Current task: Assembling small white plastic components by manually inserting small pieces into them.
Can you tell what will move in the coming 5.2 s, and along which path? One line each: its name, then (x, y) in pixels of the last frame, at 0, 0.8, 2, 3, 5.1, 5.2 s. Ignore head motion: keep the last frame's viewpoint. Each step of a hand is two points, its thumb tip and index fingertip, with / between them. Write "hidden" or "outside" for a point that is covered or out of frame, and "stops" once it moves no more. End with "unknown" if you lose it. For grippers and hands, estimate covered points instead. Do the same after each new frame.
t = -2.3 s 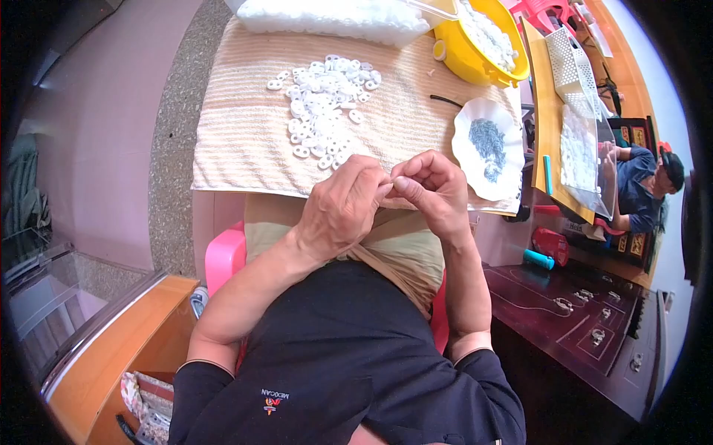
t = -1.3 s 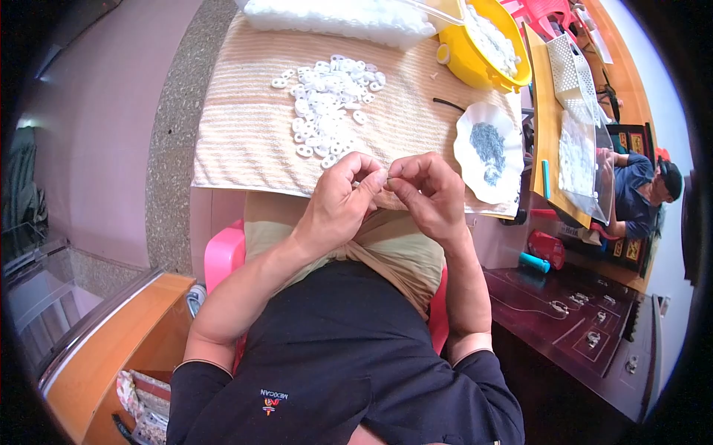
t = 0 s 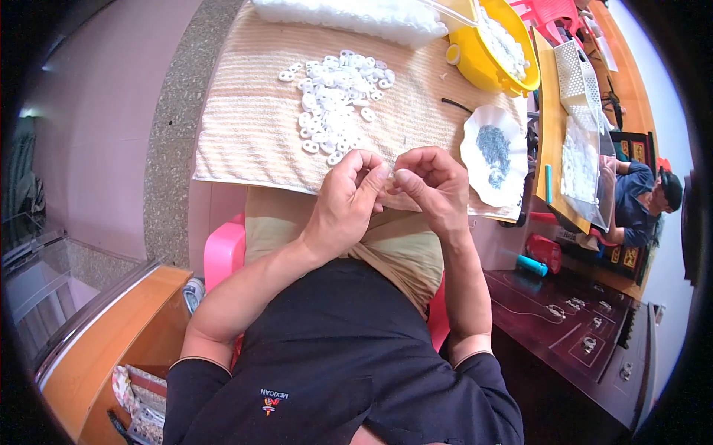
small metal pin: (392, 174) (411, 179) (405, 179) (396, 177) stops
left hand: (385, 167)/(385, 172) (395, 160)/(388, 157) (399, 176)/(401, 179) (385, 172)/(388, 167) (390, 182)/(395, 174) (390, 182)/(395, 174)
right hand: (401, 173)/(404, 161) (425, 171)/(437, 163) (410, 187)/(418, 176) (404, 176)/(401, 174) (402, 184)/(402, 184) (402, 184)/(402, 184)

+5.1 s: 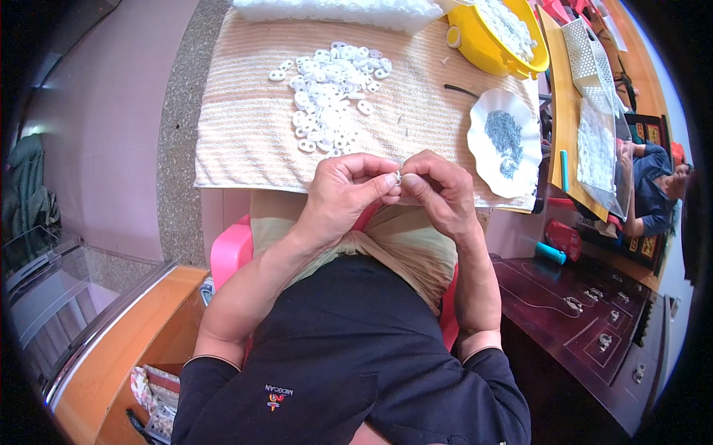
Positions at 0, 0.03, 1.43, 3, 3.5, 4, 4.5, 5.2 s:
white oval plastic piece: (397, 177) (397, 177) (388, 162) hidden (386, 160) stops
white oval plastic piece: hidden hidden hidden (412, 140) (411, 143) (398, 152) (396, 160) (402, 159)
small metal pin: (400, 176) (400, 176) (397, 158) hidden (393, 158) stops
left hand: (392, 177)/(397, 168) (392, 177)/(398, 168) (376, 162)/(383, 152) unknown
right hand: (406, 178)/(406, 178) (406, 178)/(406, 178) (396, 122)/(395, 111) (412, 145)/(412, 133) (411, 151)/(411, 135) (410, 158)/(403, 144) (401, 170)/(396, 147) (403, 171)/(399, 145)

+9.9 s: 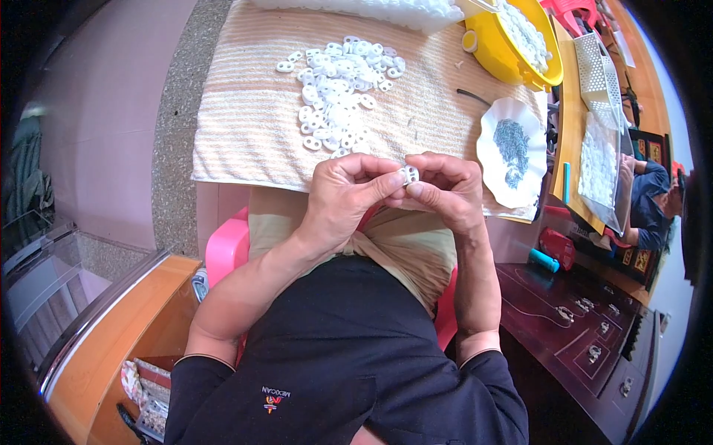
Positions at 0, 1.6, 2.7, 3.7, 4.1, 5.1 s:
right hand: (411, 190)/(407, 161) (411, 195)/(406, 165) (408, 188)/(406, 162) (408, 192)/(406, 165) (405, 201)/(406, 170) (398, 204)/(404, 172)

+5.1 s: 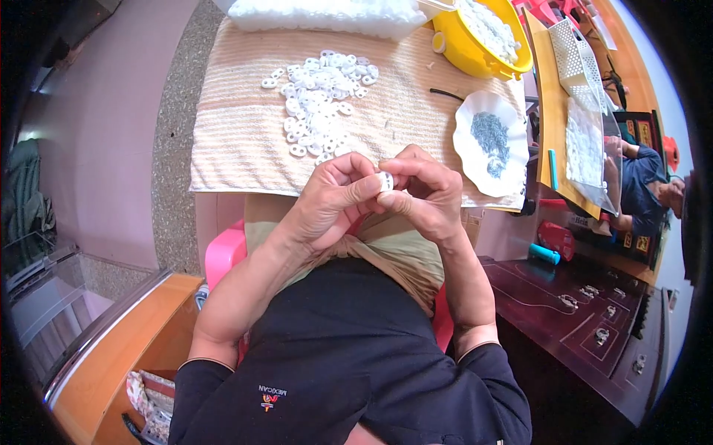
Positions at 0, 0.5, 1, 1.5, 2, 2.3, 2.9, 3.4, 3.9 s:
white oval plastic piece: (381, 181) (382, 184) (382, 181) (384, 179) (515, 49) hidden hidden hidden hidden
white oval plastic piece: (388, 181) (388, 184) (390, 181) (391, 179) (521, 50) hidden hidden hidden hidden
white oval plastic piece: hidden hidden hidden hidden hidden hidden hidden (385, 110) (380, 165)
left hand: (374, 177)/(373, 178) (374, 182)/(373, 183) (371, 171)/(379, 172) (370, 169)/(379, 172) (374, 173)/(379, 173) (376, 172)/(380, 172) (378, 173)/(379, 172) (373, 166)/(377, 163) (370, 167)/(376, 162)
right hand: (379, 199)/(382, 168) (379, 202)/(383, 171) (379, 200)/(385, 169) (383, 196)/(388, 166) (510, 54)/(522, 43) (468, 69)/(470, 56) (373, 97)/(371, 89) (392, 111)/(392, 107) (390, 170)/(385, 162)

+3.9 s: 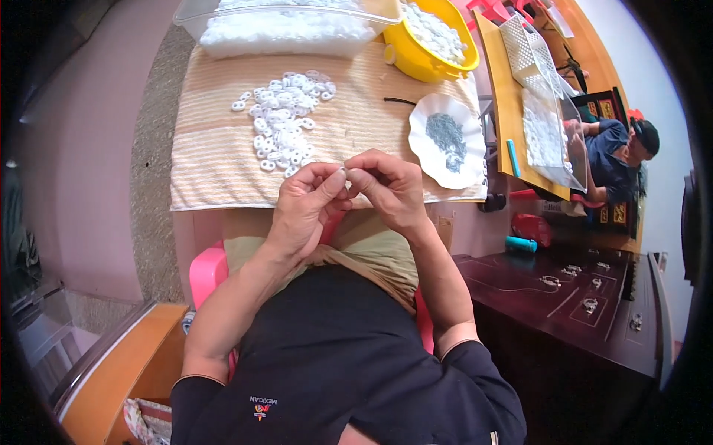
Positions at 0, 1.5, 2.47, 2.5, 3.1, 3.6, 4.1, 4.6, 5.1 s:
right hand: (353, 175)/(348, 168) (367, 142)/(364, 135) (363, 149)/(363, 144) (363, 151)/(363, 146) (352, 172)/(353, 169) (352, 176)/(351, 174) (354, 172)/(351, 174) (356, 171)/(354, 175) (356, 175)/(357, 178)

